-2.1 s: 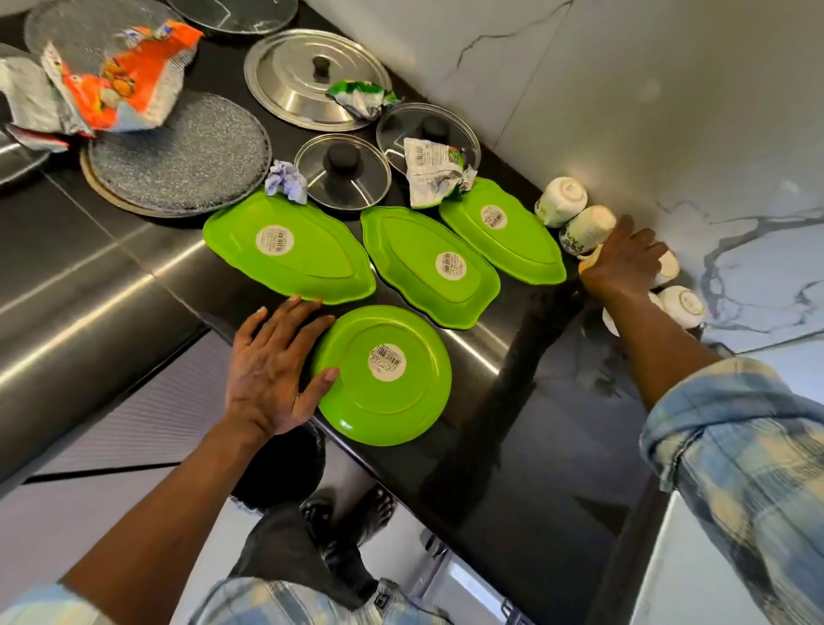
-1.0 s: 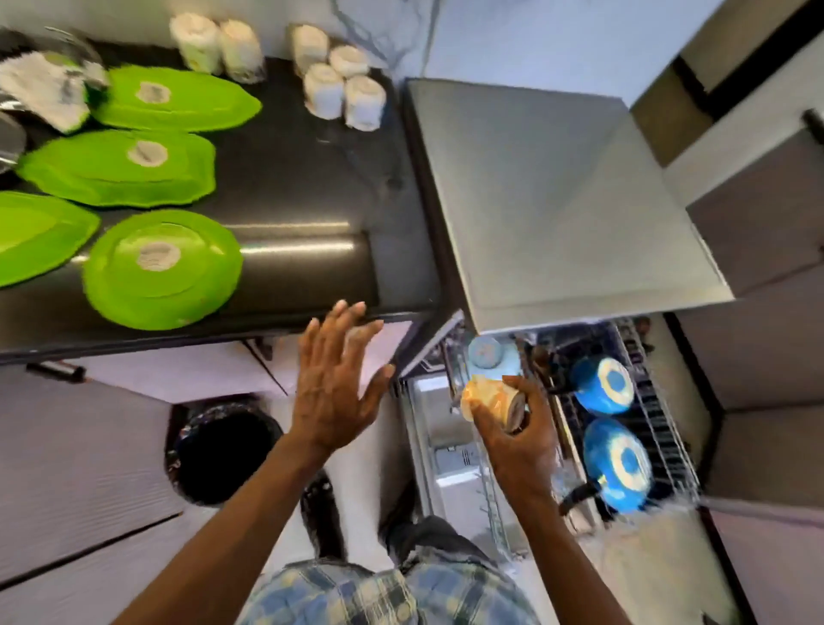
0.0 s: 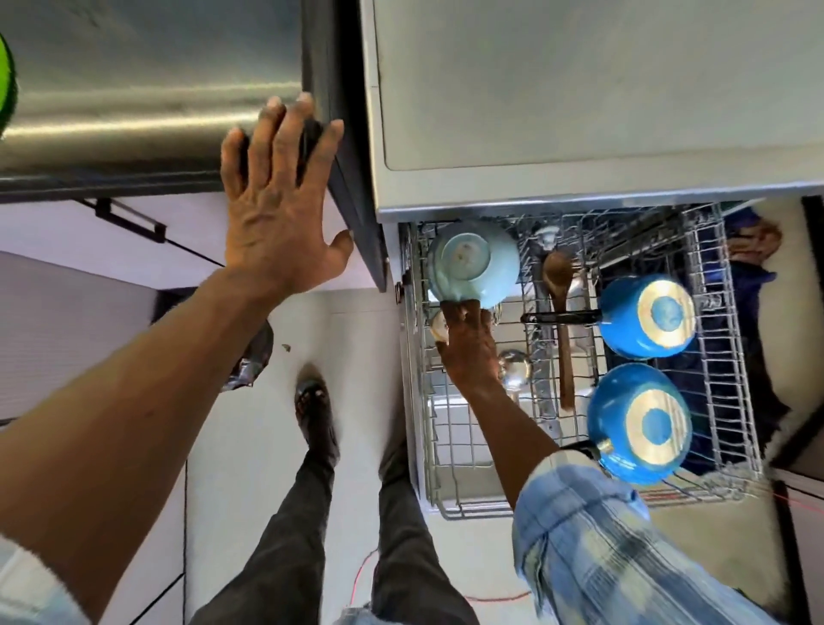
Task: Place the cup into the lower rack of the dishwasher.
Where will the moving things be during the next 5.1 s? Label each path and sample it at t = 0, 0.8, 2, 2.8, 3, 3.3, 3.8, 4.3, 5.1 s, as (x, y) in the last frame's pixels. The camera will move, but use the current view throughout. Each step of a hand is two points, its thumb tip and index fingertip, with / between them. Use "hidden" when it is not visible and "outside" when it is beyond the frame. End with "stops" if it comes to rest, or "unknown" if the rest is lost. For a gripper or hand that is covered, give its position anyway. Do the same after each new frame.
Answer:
white ceramic cup: outside outside (422, 120) (455, 365) stops
white ceramic cup: outside outside outside outside outside outside outside outside (466, 271)
left hand: (343, 234)/(328, 118) (134, 5)/outside (315, 101)/(316, 9) (352, 125)/(352, 48) (350, 122)/(353, 48) (287, 46)/(281, 0) (167, 6)/outside (165, 3)/outside (291, 207)/(329, 105)
right hand: (441, 342)/(446, 300) (316, 19)/outside (344, 86)/(450, 61) (436, 382)/(474, 349) (447, 388)/(485, 355) (471, 285)/(518, 258) outside outside (434, 257)/(516, 260)

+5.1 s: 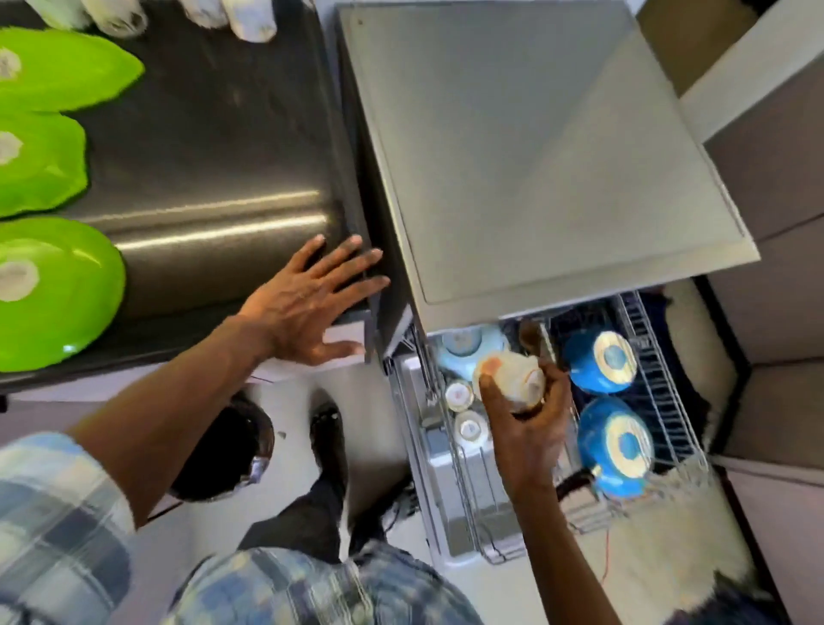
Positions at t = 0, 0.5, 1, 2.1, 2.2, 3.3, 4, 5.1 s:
white ceramic cup: (510, 379) (482, 475) (476, 466) stops
white ceramic cup: (251, 18) hidden hidden outside outside (533, 471) (488, 504) hidden
left hand: (364, 343)/(384, 269) (364, 339)/(382, 270) (369, 335)/(377, 262) (244, 201)/(199, 156) (243, 199)/(197, 153) (420, 353)/(453, 279) (425, 348)/(453, 279) (215, 196)/(177, 158)
right hand: (488, 373)/(535, 363) (465, 476)/(494, 462) (492, 475)/(515, 458) (223, 14)/outside (224, 17)/outside (516, 481)/(549, 456) (482, 508)/(500, 495) (206, 53)/(213, 24)

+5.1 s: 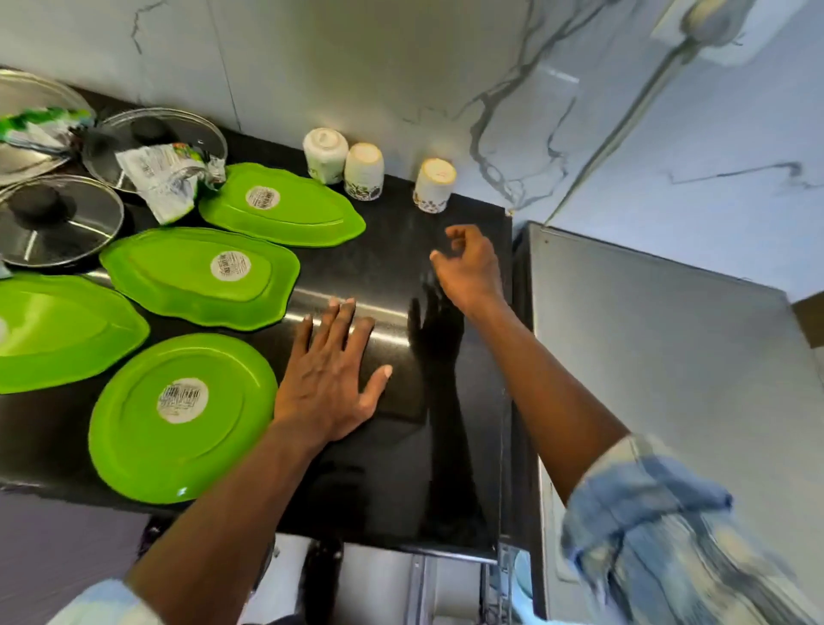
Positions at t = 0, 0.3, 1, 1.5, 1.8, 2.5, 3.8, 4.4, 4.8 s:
white cup with floral rim: (434, 186) (423, 180) (573, 426) outside outside outside outside outside outside
left hand: (385, 370)/(365, 320) (388, 370)/(363, 314) (423, 441)/(421, 382) outside/(616, 544) outside/(618, 545) outside/(620, 545) outside/(617, 541) stops
right hand: (431, 251)/(445, 230) (417, 199)/(437, 154) (567, 433)/(598, 412) outside outside outside outside outside outside

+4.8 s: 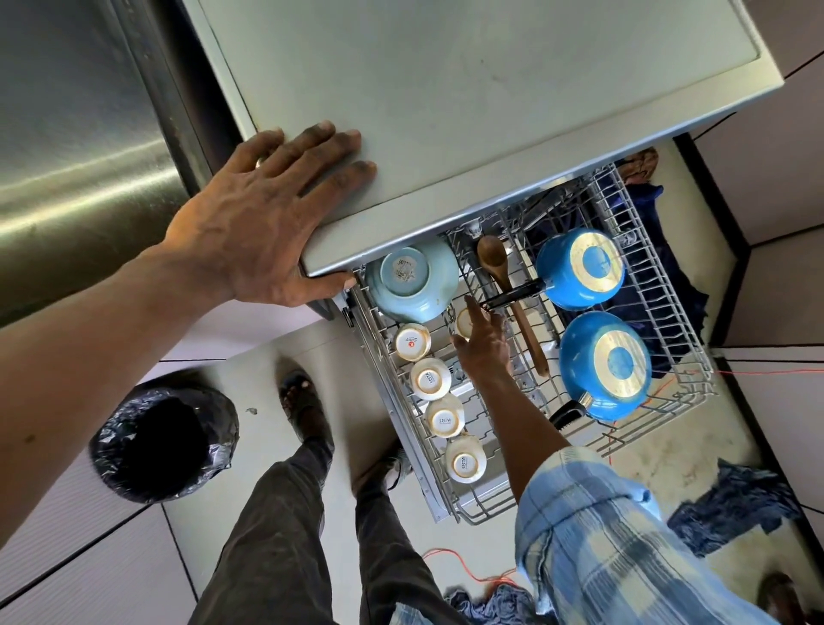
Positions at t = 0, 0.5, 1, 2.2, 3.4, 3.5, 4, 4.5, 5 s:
white cup with dark pattern: outside outside outside outside hidden hidden (526, 214) (534, 214) (534, 214)
left hand: (354, 280)/(363, 153) (318, 198)/(285, 94) outside outside (526, 195)/(543, 96) (524, 196)/(542, 97) (524, 193)/(542, 97) (531, 190)/(538, 100) (54, 132)/(4, 85)
right hand: (453, 336)/(469, 292) (503, 314)/(519, 278) outside outside (522, 218)/(546, 196) (518, 219)/(543, 194) (518, 222)/(556, 192) (581, 260)/(607, 241) (392, 144)/(372, 115)

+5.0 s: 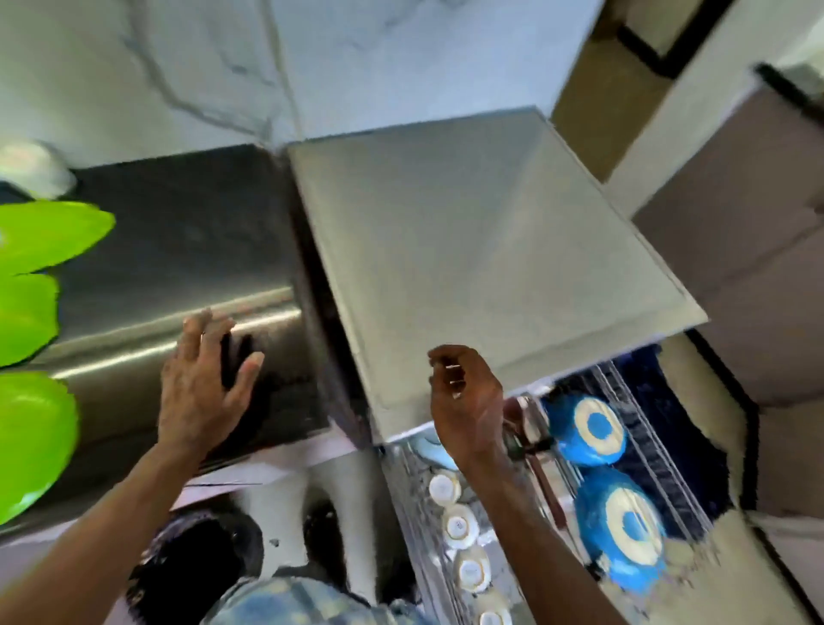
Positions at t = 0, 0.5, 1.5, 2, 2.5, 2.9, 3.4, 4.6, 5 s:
white cup with green pattern: (35, 170) (35, 170) (80, 184) (481, 442) (585, 439) (559, 370) (560, 364) (601, 425) (601, 425)
wire dishwasher rack with cup shelf: (547, 496) (547, 496) (547, 496) (547, 496) (547, 496) (547, 496) (547, 496) (547, 496) (546, 479)
left hand: (257, 356)/(231, 325) (177, 338)/(132, 311) (166, 337)/(118, 307) (378, 405)/(379, 343) (492, 441)/(504, 363) (490, 438)/(502, 360) (490, 435)/(501, 359) outside outside
right hand: (443, 368)/(433, 356) (160, 253)/(150, 241) (54, 200)/(77, 159) (464, 460)/(511, 433) (570, 447)/(604, 426) (558, 379)/(575, 360) (573, 378)/(573, 349) outside (651, 585)/(639, 598)

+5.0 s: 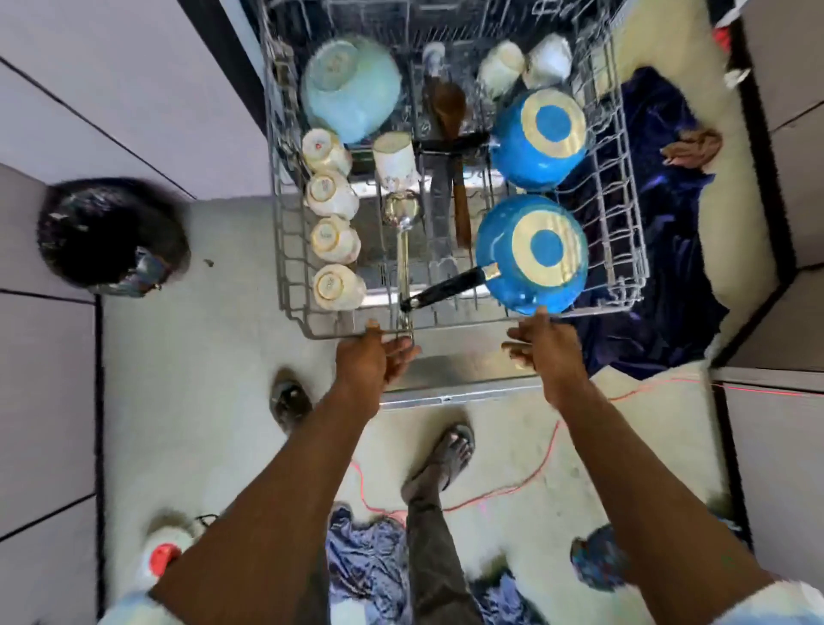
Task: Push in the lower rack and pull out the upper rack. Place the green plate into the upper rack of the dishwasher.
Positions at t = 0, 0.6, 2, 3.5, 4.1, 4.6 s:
wire dishwasher rack with cup shelf: (453, 167) (441, 85) (429, 15) stops
wire dishwasher rack with plate tines: hidden hidden (418, 122) (434, 247) (430, 222) (430, 222)
left hand: (376, 323)/(389, 337) (368, 225)/(384, 239) (409, 159)/(380, 135) (429, 355)/(415, 328) unknown
right hand: (535, 310)/(517, 326) (530, 207)/(515, 223) (452, 153)/(464, 144) (471, 346)/(480, 327) (289, 394)/(313, 94) outside

